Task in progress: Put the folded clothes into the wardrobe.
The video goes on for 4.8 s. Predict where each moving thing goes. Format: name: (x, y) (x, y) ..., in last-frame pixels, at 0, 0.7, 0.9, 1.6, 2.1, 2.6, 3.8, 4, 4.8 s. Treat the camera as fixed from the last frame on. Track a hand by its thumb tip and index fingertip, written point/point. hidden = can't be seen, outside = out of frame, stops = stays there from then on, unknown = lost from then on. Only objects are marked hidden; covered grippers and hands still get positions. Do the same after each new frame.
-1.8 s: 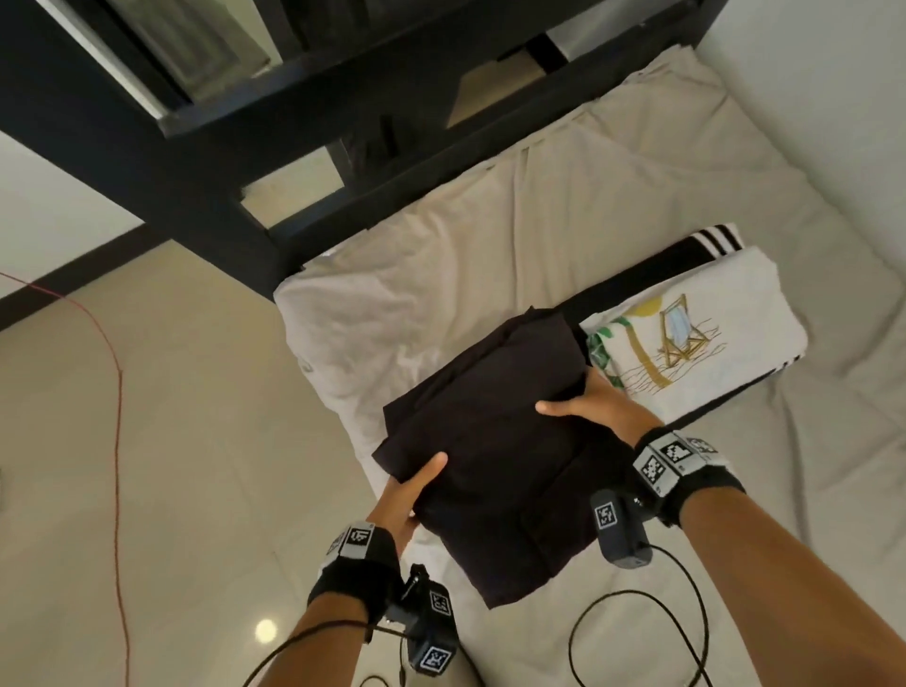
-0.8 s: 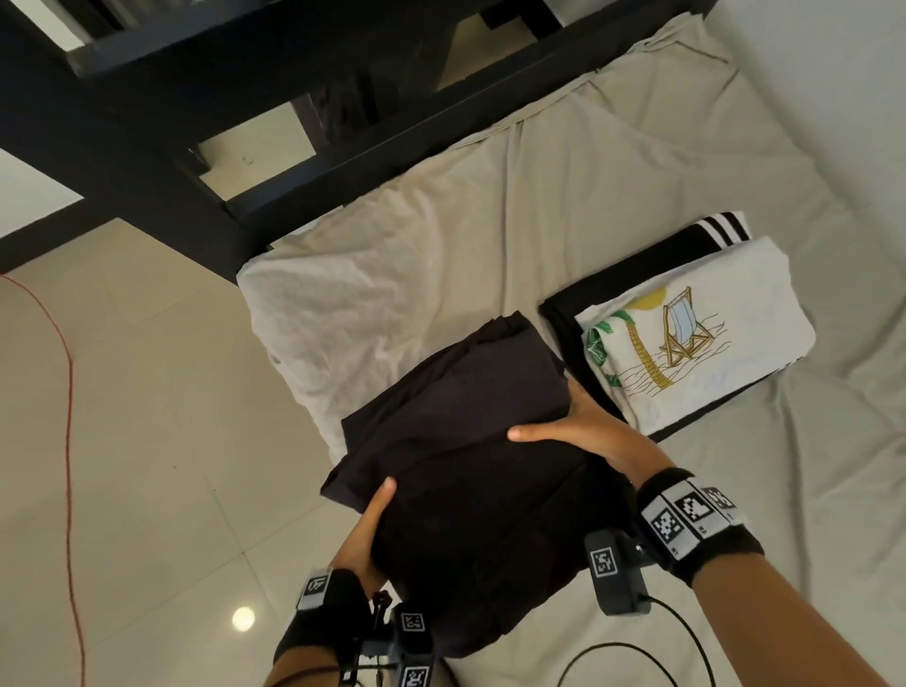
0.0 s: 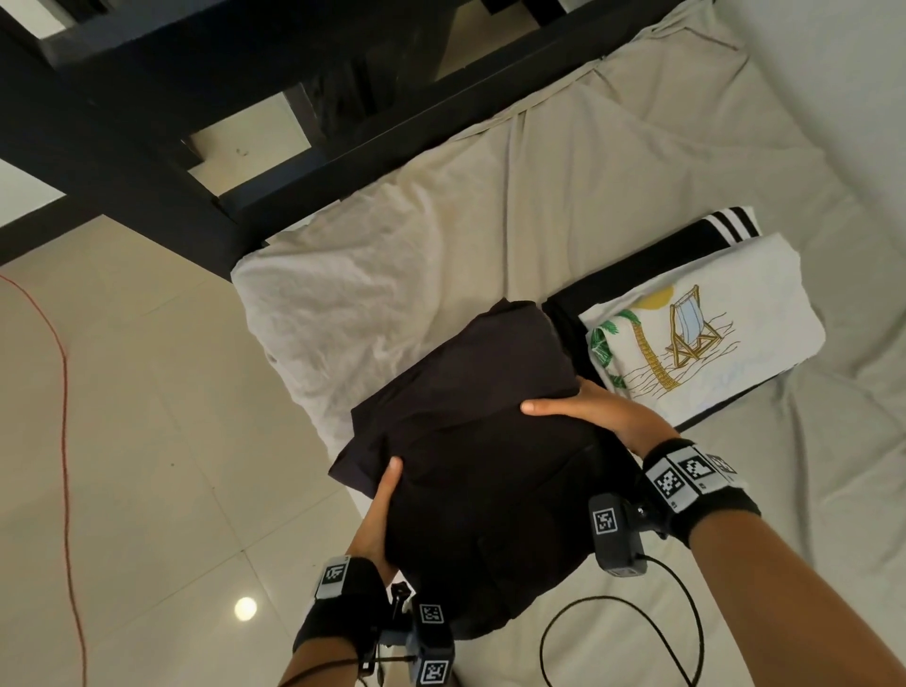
stack of folded dark trousers: (484, 465) (502, 490) (539, 570) hidden hidden hidden hidden hidden hidden
left hand: (402, 458)/(420, 478) (414, 460)/(432, 470) (436, 508)/(445, 504) unknown
right hand: (520, 410)/(542, 377) (568, 449)/(571, 418) (637, 533)/(624, 485) unknown

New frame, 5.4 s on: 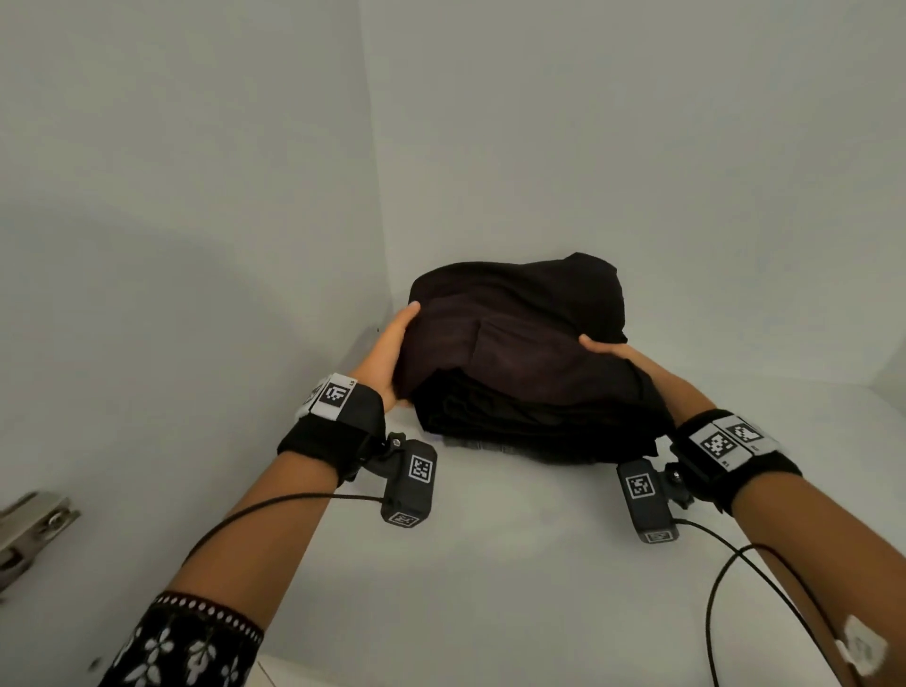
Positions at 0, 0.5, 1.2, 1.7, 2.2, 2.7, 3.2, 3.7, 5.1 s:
stack of folded dark trousers: (521, 357) (521, 361) (473, 336) (470, 344) (529, 460) (529, 460) hidden hidden hidden
left hand: (425, 302)/(448, 326) (446, 338)/(440, 366) (400, 329)/(407, 348) (390, 349)/(386, 356) (399, 584)/(432, 576) unknown
right hand: (582, 338)/(591, 352) (591, 356)/(588, 376) (513, 352)/(529, 367) (544, 355)/(563, 364) (752, 571)/(708, 575) unknown

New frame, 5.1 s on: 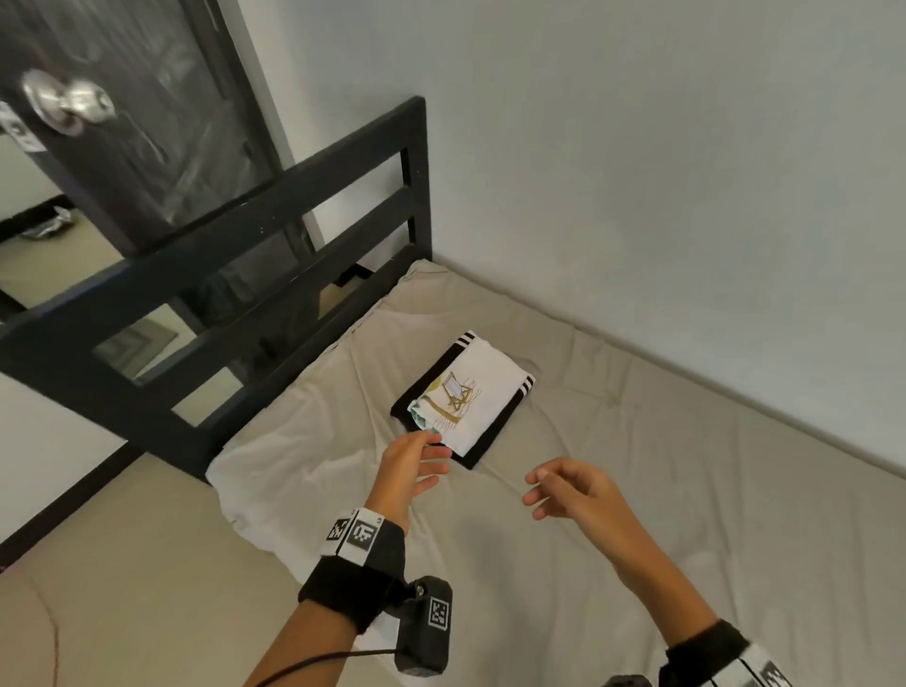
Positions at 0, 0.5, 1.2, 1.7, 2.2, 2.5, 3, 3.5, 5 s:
folded white printed and black striped clothes stack: (464, 397) (464, 397) (468, 397) (485, 404) (570, 455) (738, 518) outside hidden hidden
left hand: (432, 435)/(443, 435) (445, 372)/(446, 378) (445, 400)/(422, 396) (458, 410)/(427, 413) (550, 450)/(514, 450) (712, 534)/(680, 536) outside unknown
right hand: (543, 472)/(529, 485) (495, 409)/(491, 411) (469, 410)/(492, 424) (489, 408)/(500, 406) (588, 451)/(597, 435) (800, 561)/(800, 518) unknown

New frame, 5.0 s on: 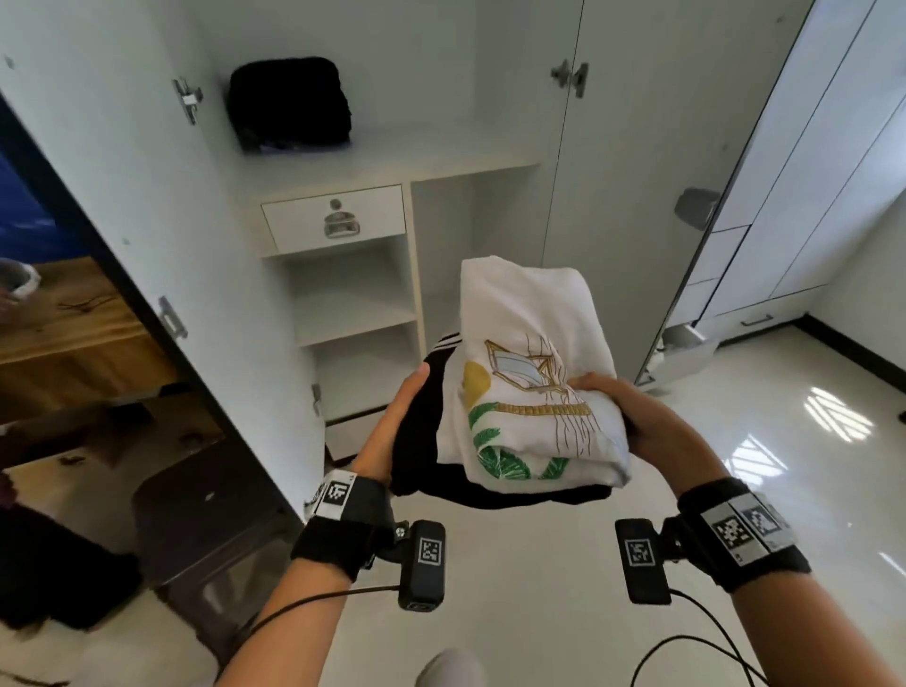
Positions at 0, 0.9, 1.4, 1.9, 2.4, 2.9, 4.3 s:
folded white printed and black striped clothes stack: (521, 385) (453, 116) (409, 48) (402, 110) (401, 114) (401, 108) (396, 105)
left hand: (427, 369)/(464, 386) (419, 117)/(424, 122) (384, 47)/(389, 54) (382, 100)/(355, 107) (386, 111)/(375, 105) (397, 129)/(383, 109) (370, 106)/(353, 83)
right hand: (563, 390)/(552, 390) (477, 117)/(474, 116) (424, 49)/(422, 53) (412, 105)/(423, 111) (410, 111)/(416, 101) (428, 132)/(400, 109) (390, 132)/(375, 109)

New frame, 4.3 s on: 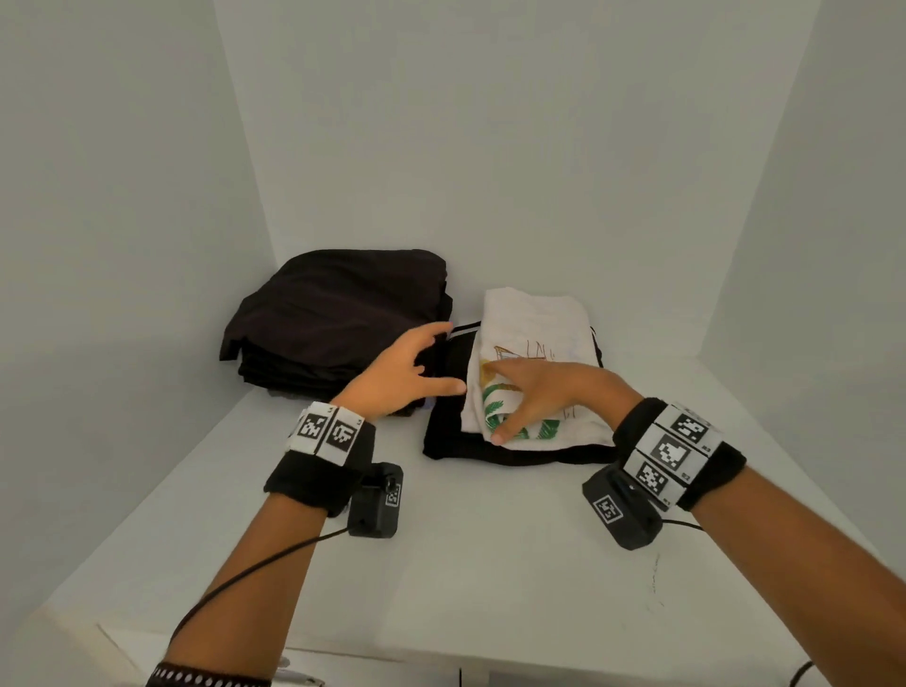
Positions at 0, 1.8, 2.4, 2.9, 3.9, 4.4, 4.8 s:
folded white printed and black striped clothes stack: (527, 375) (543, 459) stops

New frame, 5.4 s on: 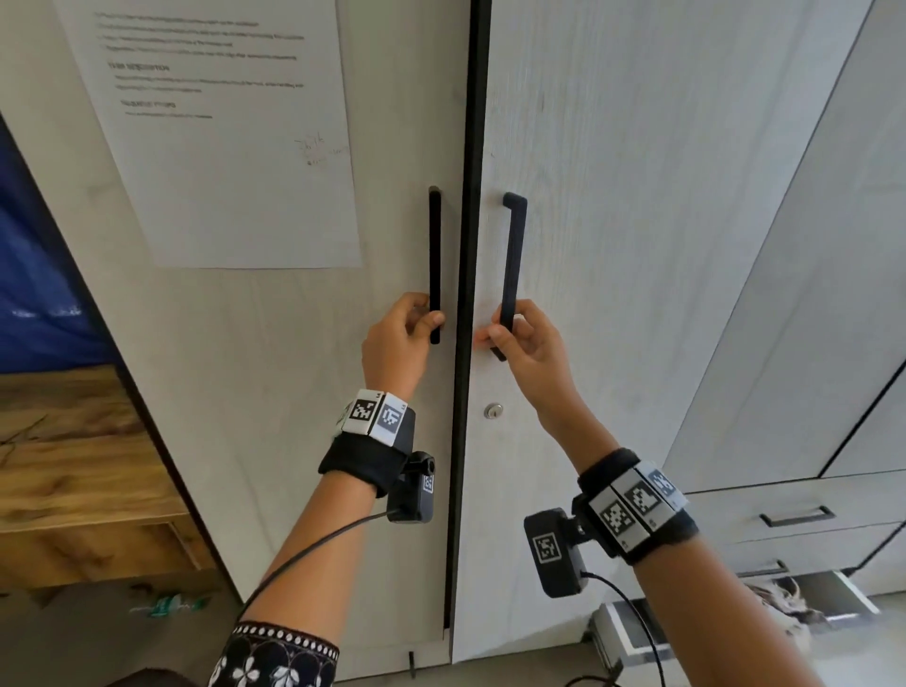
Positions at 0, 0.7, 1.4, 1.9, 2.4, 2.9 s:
wardrobe door with keyhole lock: (616, 312) (605, 307) (603, 317) (599, 307) (599, 315) (595, 316)
left hand: (436, 310)/(427, 301) (433, 297)/(424, 292) (430, 312)/(424, 304) (431, 308)/(423, 297) (425, 309)/(420, 303) (418, 321)/(418, 311)
right hand: (494, 327)/(493, 325) (474, 306)/(474, 303) (492, 313)/(491, 311) (472, 300)/(470, 296) (476, 303)/(471, 299) (482, 312)/(477, 305)

